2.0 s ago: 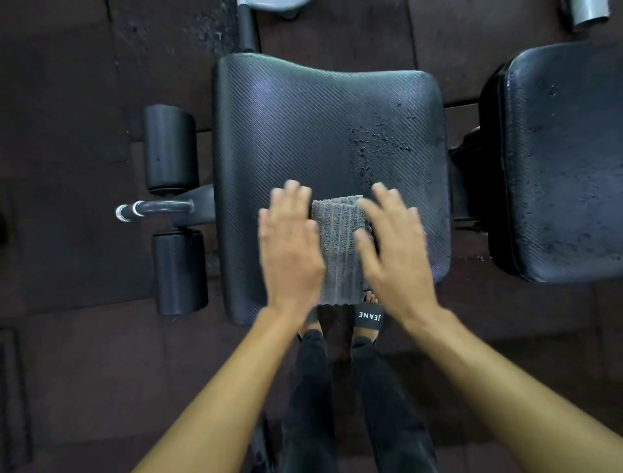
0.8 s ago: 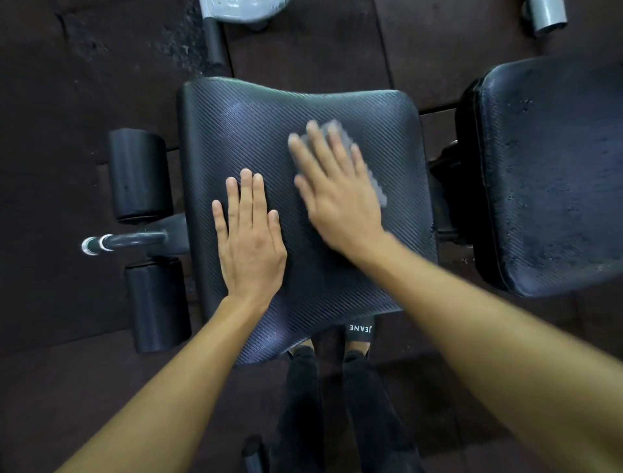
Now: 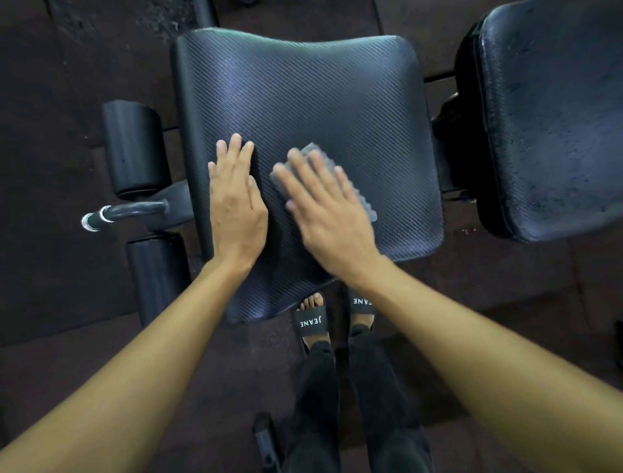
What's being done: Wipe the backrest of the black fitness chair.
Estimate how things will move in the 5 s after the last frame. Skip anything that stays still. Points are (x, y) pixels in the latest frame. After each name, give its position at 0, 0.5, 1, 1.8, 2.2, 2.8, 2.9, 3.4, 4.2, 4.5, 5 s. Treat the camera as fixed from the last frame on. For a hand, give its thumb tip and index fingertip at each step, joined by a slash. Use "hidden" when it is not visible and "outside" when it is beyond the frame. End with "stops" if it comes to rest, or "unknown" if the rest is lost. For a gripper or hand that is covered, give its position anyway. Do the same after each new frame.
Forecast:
folded gray cleaning cloth: (324, 195) (349, 243) (362, 241) outside outside (619, 128) outside (590, 160) (570, 81) (550, 123) (589, 41)
left hand: (243, 178)/(242, 142) (246, 181)/(243, 145) (257, 167)/(259, 131) outside outside/(620, 83) (589, 141)/(562, 110) outside/(591, 102) (602, 157)/(574, 128) (590, 79)/(560, 47) (564, 130)/(546, 93) (605, 54)/(583, 16)
right hand: (306, 196)/(299, 162) (310, 254)/(318, 217) (374, 199)/(354, 185) outside outside (616, 132)/(603, 95) outside outside stops

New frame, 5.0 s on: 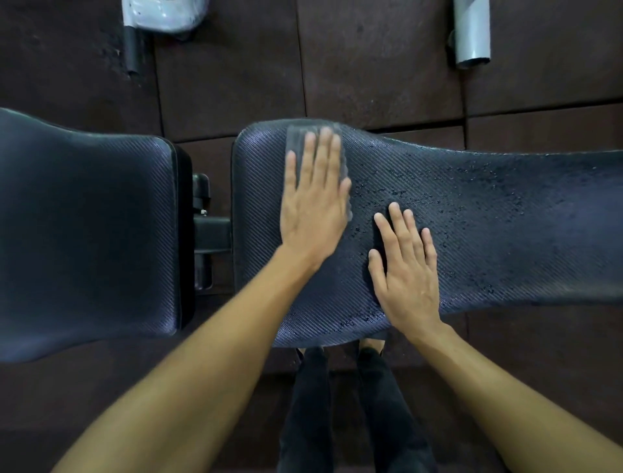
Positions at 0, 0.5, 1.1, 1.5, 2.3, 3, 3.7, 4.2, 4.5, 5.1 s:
folded gray cleaning cloth: (318, 173) (293, 153) (312, 239) (378, 236) (369, 262) (428, 232) (455, 177) (527, 227) (486, 229) (589, 187)
left hand: (338, 186)/(321, 147) (312, 148)/(289, 114) (330, 240)/(310, 204) (402, 247)/(392, 207) (389, 270)/(371, 237) (464, 239)/(440, 204) (484, 170)/(461, 136) (410, 217)/(396, 186) (393, 218)/(383, 186) (458, 217)/(443, 183)
right hand: (378, 251)/(385, 214) (378, 249)/(383, 214) (442, 229)/(457, 193) (442, 227)/(454, 192) (462, 232)/(462, 199) (535, 247)/(548, 211) (536, 247)/(545, 212) (493, 230)/(513, 188) (444, 232)/(459, 196) (554, 179)/(567, 144)

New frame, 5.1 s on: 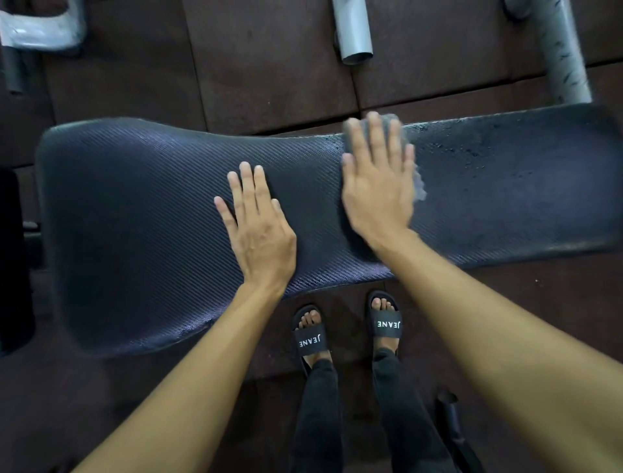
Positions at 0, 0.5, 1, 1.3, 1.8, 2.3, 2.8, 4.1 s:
folded gray cleaning cloth: (385, 161) (454, 213) (486, 214) (552, 138) (603, 198) (529, 184) (505, 138) (335, 302)
left hand: (268, 203)/(249, 171) (271, 204)/(250, 172) (372, 198)/(357, 165) (403, 190)/(391, 152) (423, 181)/(410, 146) (425, 181)/(411, 145) (423, 181)/(410, 147) outside/(14, 248)
right hand: (349, 157)/(359, 121) (430, 215)/(430, 178) (459, 228)/(456, 193) (512, 130)/(520, 96) (567, 207)/(576, 169) (502, 199)/(505, 163) (469, 138)/(491, 102) (200, 396)/(207, 196)

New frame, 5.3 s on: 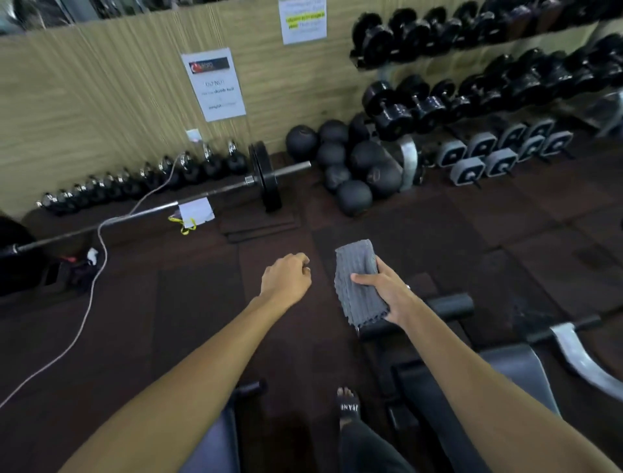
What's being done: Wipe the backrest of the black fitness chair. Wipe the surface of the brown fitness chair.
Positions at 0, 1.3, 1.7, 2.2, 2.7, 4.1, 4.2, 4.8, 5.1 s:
folded gray cleaning cloth: (359, 285) (504, 124) (610, 146) outside outside outside outside outside outside
left hand: (305, 262)/(308, 255) (492, 103)/(496, 108) (613, 120)/(617, 129) outside outside outside outside outside outside
right hand: (349, 272)/(349, 255) (502, 116)/(514, 116) (610, 139)/outside outside outside outside outside outside outside

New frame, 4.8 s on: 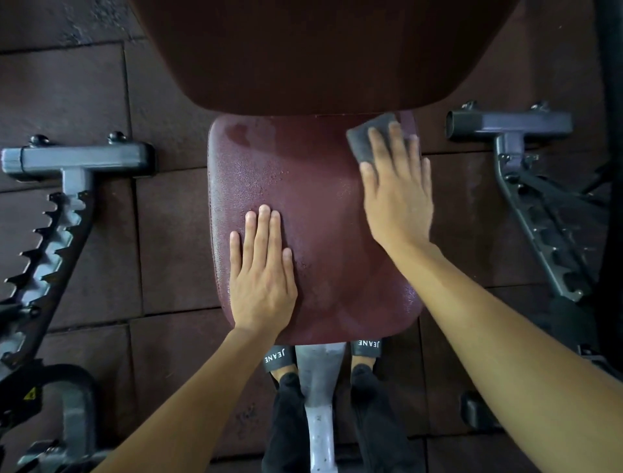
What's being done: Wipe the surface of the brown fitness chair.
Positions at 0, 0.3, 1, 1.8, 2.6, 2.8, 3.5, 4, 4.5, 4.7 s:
folded gray cleaning cloth: (386, 158) (350, 204) (324, 202) (300, 163) (297, 202) (260, 193) (252, 252) (348, 296) (350, 286) (350, 284)
left hand: (280, 248)/(265, 213) (280, 248)/(265, 215) (280, 248)/(264, 215) (321, 152)/(289, 124) (311, 198)/(289, 159) (272, 201)/(247, 167) (268, 249)/(240, 217) (368, 294)/(345, 260) (271, 285)/(251, 253) (271, 286)/(251, 254)
right hand: (372, 172)/(383, 140) (326, 217)/(329, 183) (302, 208)/(302, 175) (376, 172)/(368, 153) (371, 175)/(368, 153) (372, 175)/(369, 152) (381, 250)/(385, 222) (399, 245)/(387, 220) (308, 303)/(344, 256) (320, 286)/(346, 250)

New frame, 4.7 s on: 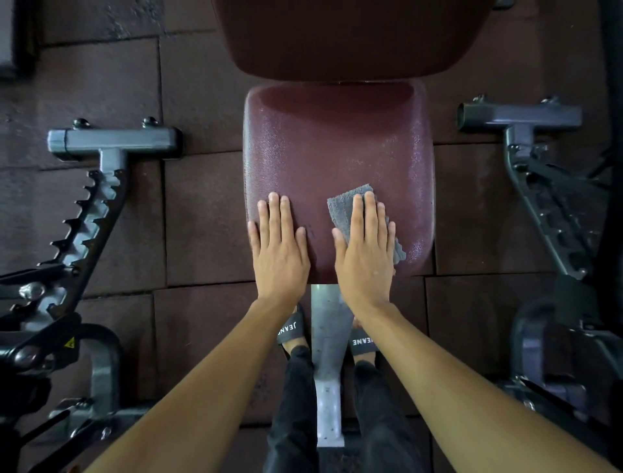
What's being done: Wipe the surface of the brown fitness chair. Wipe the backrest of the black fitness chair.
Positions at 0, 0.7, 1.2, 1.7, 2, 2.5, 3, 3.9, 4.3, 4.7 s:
folded gray cleaning cloth: (365, 230) (129, 390) outside outside outside outside outside outside outside outside
left hand: (296, 229)/(279, 203) outside outside outside outside outside outside outside outside outside
right hand: (338, 231)/(362, 201) (72, 423)/(62, 348) outside outside outside outside outside outside stops

